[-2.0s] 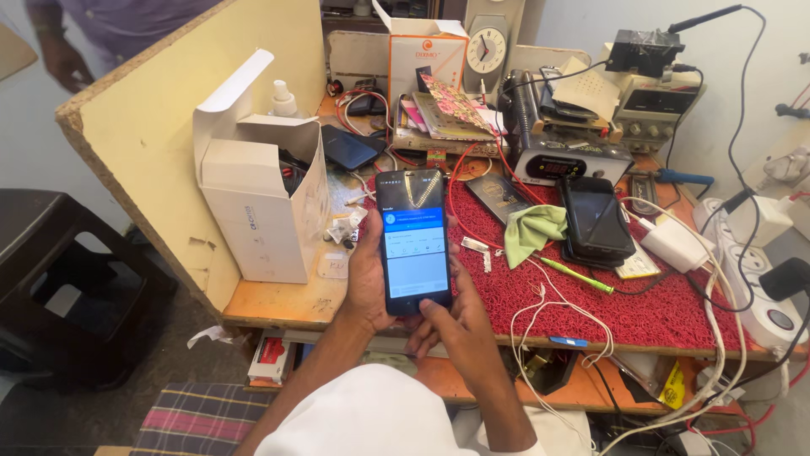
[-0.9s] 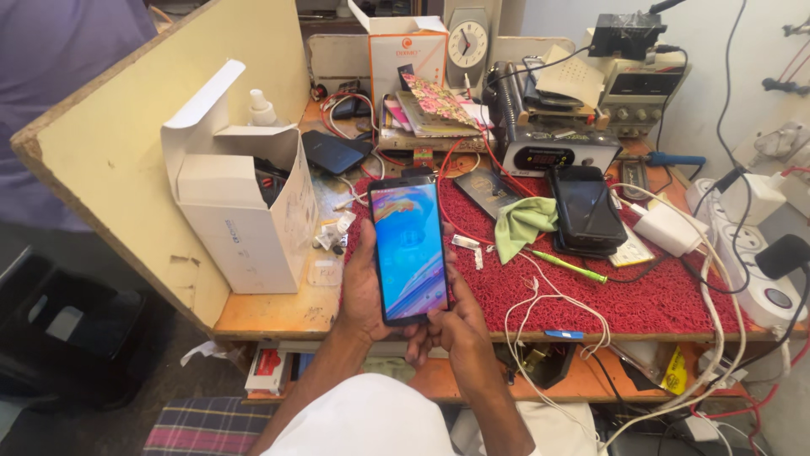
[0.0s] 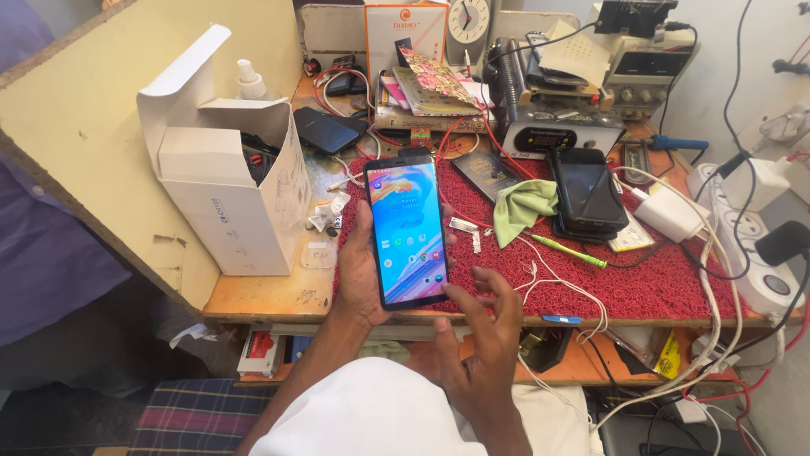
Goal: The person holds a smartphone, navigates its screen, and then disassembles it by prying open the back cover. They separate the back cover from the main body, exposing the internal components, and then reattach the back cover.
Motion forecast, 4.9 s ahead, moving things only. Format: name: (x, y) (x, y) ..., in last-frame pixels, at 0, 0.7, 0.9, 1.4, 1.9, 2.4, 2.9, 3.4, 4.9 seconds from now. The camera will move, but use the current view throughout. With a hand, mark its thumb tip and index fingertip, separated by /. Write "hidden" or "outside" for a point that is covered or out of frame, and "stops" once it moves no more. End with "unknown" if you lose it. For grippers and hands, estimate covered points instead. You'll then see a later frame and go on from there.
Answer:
left hand: (354, 201)/(427, 190) (357, 201)/(427, 194) (359, 201)/(428, 193) (357, 201)/(426, 192) (360, 201)/(433, 194) (369, 209)/(422, 199) (366, 207)/(425, 198) (345, 202)/(419, 193) (346, 353)/(412, 295)
right hand: (441, 320)/(447, 286) (435, 324)/(438, 294) (428, 318)/(430, 284) (441, 323)/(432, 302) (450, 323)/(434, 299) (446, 263)/(440, 217) (483, 246)/(479, 204) (380, 304)/(457, 227) (420, 302)/(459, 229)

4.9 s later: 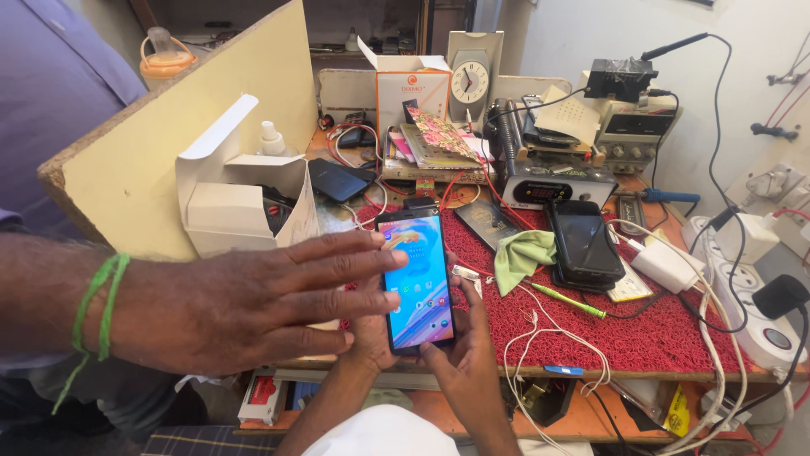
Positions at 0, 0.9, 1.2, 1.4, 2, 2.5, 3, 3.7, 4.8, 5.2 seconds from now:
black OnePlus smartphone: (416, 281) (419, 281) (419, 279) (417, 281) (404, 277) (403, 268) (429, 268) (450, 267) (525, 257) (569, 267)
left hand: (351, 391)/(407, 340) (347, 337)/(396, 318) (306, 355)/(376, 325) (378, 231)/(445, 207) (361, 249)/(418, 241) (363, 248)/(410, 238) (400, 245)/(415, 230) (411, 257)/(410, 237) (423, 230)/(423, 239) (487, 211)/(482, 220)
right hand: (422, 346)/(458, 277) (421, 345)/(457, 278) (421, 343)/(460, 276) (415, 346)/(459, 280) (463, 303)/(483, 266) (400, 328)/(446, 258) (437, 315)/(440, 264) (494, 270)/(437, 280) (571, 275)/(511, 268) (612, 288)/(549, 278)

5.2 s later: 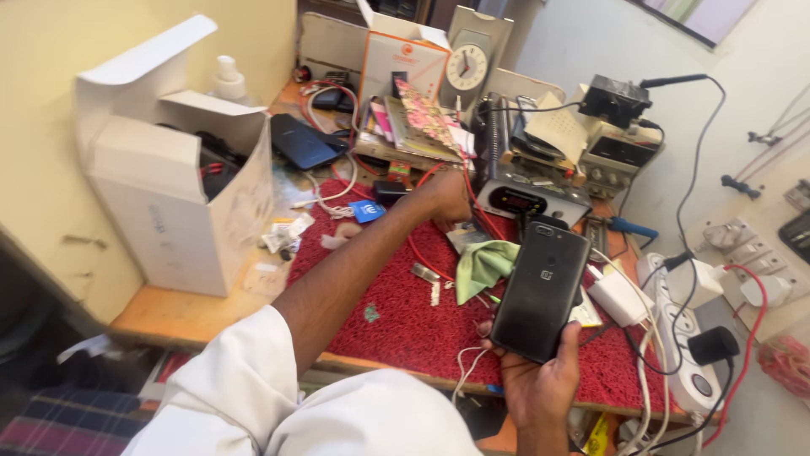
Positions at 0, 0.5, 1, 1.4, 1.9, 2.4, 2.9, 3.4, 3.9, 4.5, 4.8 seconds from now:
black OnePlus smartphone: (540, 291) (535, 283) (386, 235) (355, 236) (376, 268) (378, 267) (376, 267) (361, 264) (354, 259) stops
small metal pry blade: (425, 272) (425, 272) (425, 272) (425, 272) (422, 271) (432, 269) (465, 306) (444, 341) (422, 318) (414, 314) (409, 314)
left hand: (462, 212)/(456, 221) (475, 201)/(468, 210) (340, 193)/(410, 208) (320, 206)/(366, 210) (371, 252)/(341, 214) (374, 254)/(351, 220) (372, 249)/(344, 217) (364, 244)/(340, 220) (364, 242)/(332, 213) stops
right hand: (581, 322)/(517, 299) (577, 310)/(516, 291) (432, 247)/(395, 269) (424, 284)/(437, 266) (420, 271)/(424, 264) (414, 260)/(424, 263) (462, 299)/(463, 286) (432, 329)/(429, 320) (410, 310)/(412, 291) (400, 306)/(404, 289) (398, 308)/(402, 293)

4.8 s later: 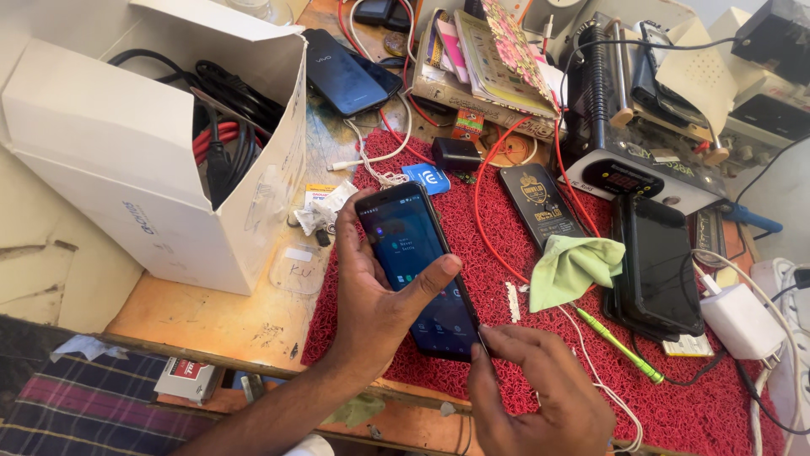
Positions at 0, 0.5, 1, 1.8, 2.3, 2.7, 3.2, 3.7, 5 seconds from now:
black OnePlus smartphone: (419, 272) (421, 277) (420, 273) (424, 272) (438, 267) (448, 274) (443, 276) (447, 309) (463, 299)
small metal pry blade: (485, 346) (488, 347) (478, 335) (487, 326) (499, 310) (504, 307) (516, 309) (484, 357) (505, 364)
left hand: (450, 261)/(385, 194) (445, 264)/(390, 193) (451, 263)/(389, 191) (418, 250)/(382, 188) (394, 237)/(418, 217) (366, 214)/(439, 207) (379, 217)/(465, 219) (450, 268)/(425, 182) (486, 262)/(439, 194)
right hand: (479, 350)/(489, 331) (484, 362)/(489, 338) (472, 343)/(484, 328) (481, 333)/(493, 320) (494, 323)/(501, 300) (501, 321)/(503, 302) (514, 324)/(515, 306) (483, 379)/(482, 355) (506, 377)/(502, 365)

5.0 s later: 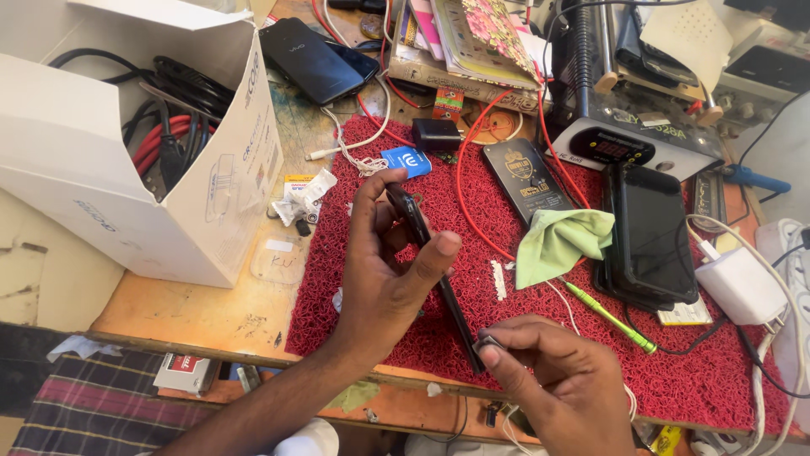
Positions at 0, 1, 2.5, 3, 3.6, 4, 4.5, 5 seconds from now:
black OnePlus smartphone: (435, 279) (439, 277) (444, 260) (461, 246) (451, 255) (452, 257) (449, 266) (436, 266)
small metal pry blade: (489, 343) (473, 274) hidden hidden hidden hidden hidden hidden
left hand: (452, 239)/(408, 174) (456, 230)/(406, 174) (454, 248)/(414, 167) (473, 316)/(475, 206) (475, 313)/(464, 236) (473, 309)/(468, 241) (465, 313)/(460, 264) (447, 308)/(454, 259)
right hand: (491, 356)/(487, 344) (479, 285)/(473, 269) (468, 348)/(476, 258) (470, 350)/(481, 253) (453, 355)/(487, 251) (448, 351)/(468, 267) (447, 356)/(462, 274) (444, 355)/(457, 273)

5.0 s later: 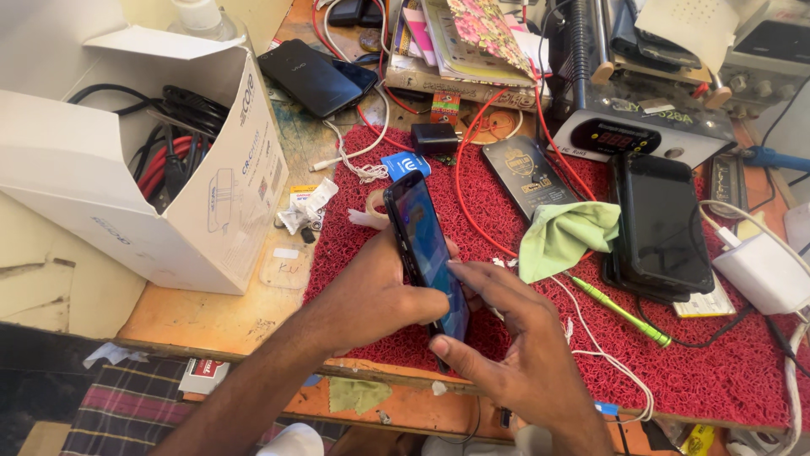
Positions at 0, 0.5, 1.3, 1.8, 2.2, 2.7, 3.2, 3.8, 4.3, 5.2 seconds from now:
black OnePlus smartphone: (427, 263) (420, 269) (412, 289) (415, 297) (406, 300) (413, 295) (437, 275) (423, 297) (421, 311) (410, 315)
left hand: (437, 303)/(445, 256) (399, 277)/(431, 235) (380, 265)/(404, 202) (366, 250)/(408, 196) (370, 204)/(394, 191) (373, 202)/(390, 220) (374, 240)/(387, 260) (392, 345)/(417, 234) (383, 344)/(416, 245) (363, 346)/(399, 252)
right hand: (435, 347)/(448, 269) (442, 352)/(469, 251) (436, 375)/(470, 265) (435, 368)/(476, 251) (455, 339)/(468, 251) (436, 346)/(470, 257) (458, 299)/(458, 255) (445, 352)/(459, 259) (443, 374)/(447, 260) (440, 377)/(438, 280)

